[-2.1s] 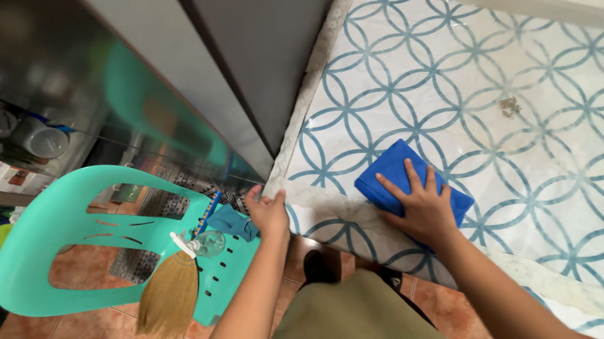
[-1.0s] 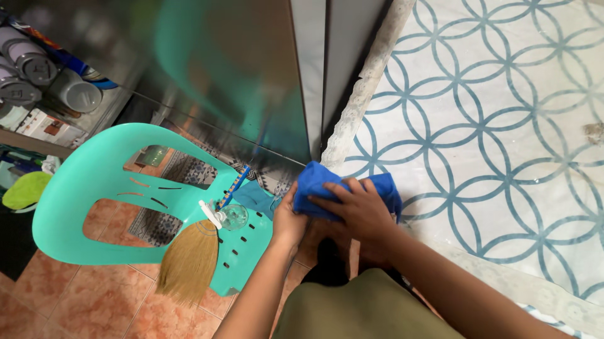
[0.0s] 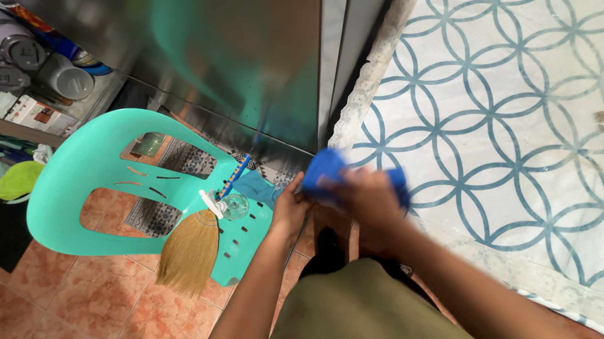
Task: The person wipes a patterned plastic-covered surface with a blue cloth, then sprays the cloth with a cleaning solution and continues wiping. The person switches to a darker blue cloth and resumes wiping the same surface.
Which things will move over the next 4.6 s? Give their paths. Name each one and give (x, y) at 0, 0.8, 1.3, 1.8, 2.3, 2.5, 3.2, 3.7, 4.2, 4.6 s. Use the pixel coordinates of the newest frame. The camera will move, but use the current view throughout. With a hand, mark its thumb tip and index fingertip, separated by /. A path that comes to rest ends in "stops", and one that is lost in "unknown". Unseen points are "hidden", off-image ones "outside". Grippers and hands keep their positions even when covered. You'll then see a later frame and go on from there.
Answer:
blue cloth: (351, 183) (418, 185) (591, 232) (564, 225) (469, 195) (515, 185) (343, 159) (321, 117) (327, 104) (346, 138)
left hand: (311, 200)/(303, 173) (372, 174)/(363, 145) (385, 170)/(371, 131) (418, 190)/(417, 156) (440, 198)/(430, 155) (416, 200)/(410, 161) (272, 207)/(261, 178) (267, 206)/(259, 181) (273, 209)/(259, 190) (314, 184)/(290, 156)
right hand: (336, 195)/(323, 172) (401, 196)/(402, 166) (561, 224)/(580, 193) (546, 218)/(551, 190) (455, 204)/(454, 181) (489, 184)/(492, 151) (332, 170)/(321, 155) (305, 134)/(284, 122) (318, 111)/(300, 96) (338, 152)/(319, 132)

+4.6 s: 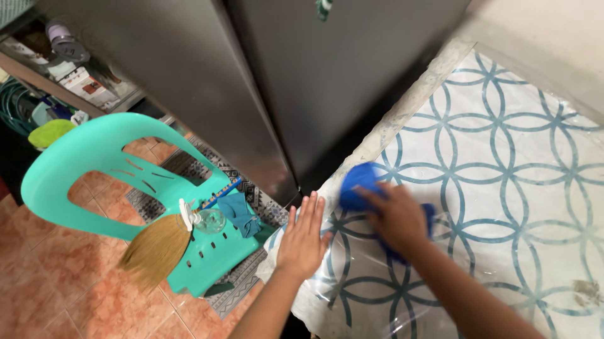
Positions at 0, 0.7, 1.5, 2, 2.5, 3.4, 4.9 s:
blue cloth: (382, 205) (373, 183) (392, 146) (393, 112) (413, 82) (392, 104) (513, 70)
left hand: (330, 234)/(320, 196) (334, 232)/(324, 195) (369, 161)/(353, 131) (361, 132)/(347, 114) (378, 97)/(365, 76) (377, 98)/(361, 71) (385, 107)/(385, 80)
right hand: (368, 215)/(359, 187) (366, 193)/(349, 172) (379, 155)/(370, 136) (378, 125)/(366, 106) (393, 87)/(388, 69) (370, 120)/(365, 107) (489, 71)/(493, 48)

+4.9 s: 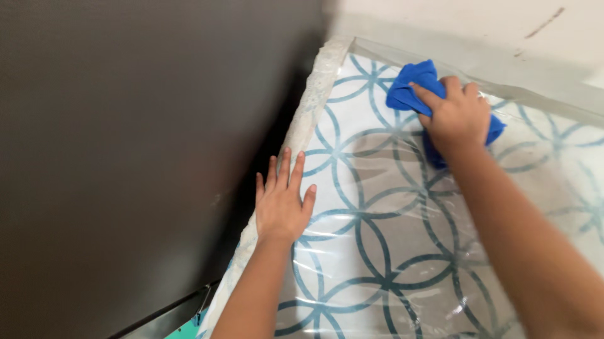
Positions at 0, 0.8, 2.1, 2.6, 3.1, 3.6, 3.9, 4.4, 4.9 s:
blue cloth: (439, 110) (380, 175) (473, 93) (491, 106) (426, 160) (406, 134) (412, 119) (519, 132) (544, 142)
left hand: (312, 186)/(300, 153) (318, 174)/(307, 157) (349, 143)/(337, 110) (344, 144)/(335, 109) (350, 146)/(341, 108) (364, 145)/(338, 97) (370, 141)/(342, 95) (365, 154)/(352, 115) (316, 172)/(295, 122)
right hand: (413, 115)/(408, 90) (377, 189)/(370, 165) (431, 114)/(432, 77) (454, 137)/(455, 102) (408, 180)/(398, 147) (381, 165)/(368, 125) (378, 153)/(374, 119) (471, 159)/(482, 127) (496, 162)/(500, 129)

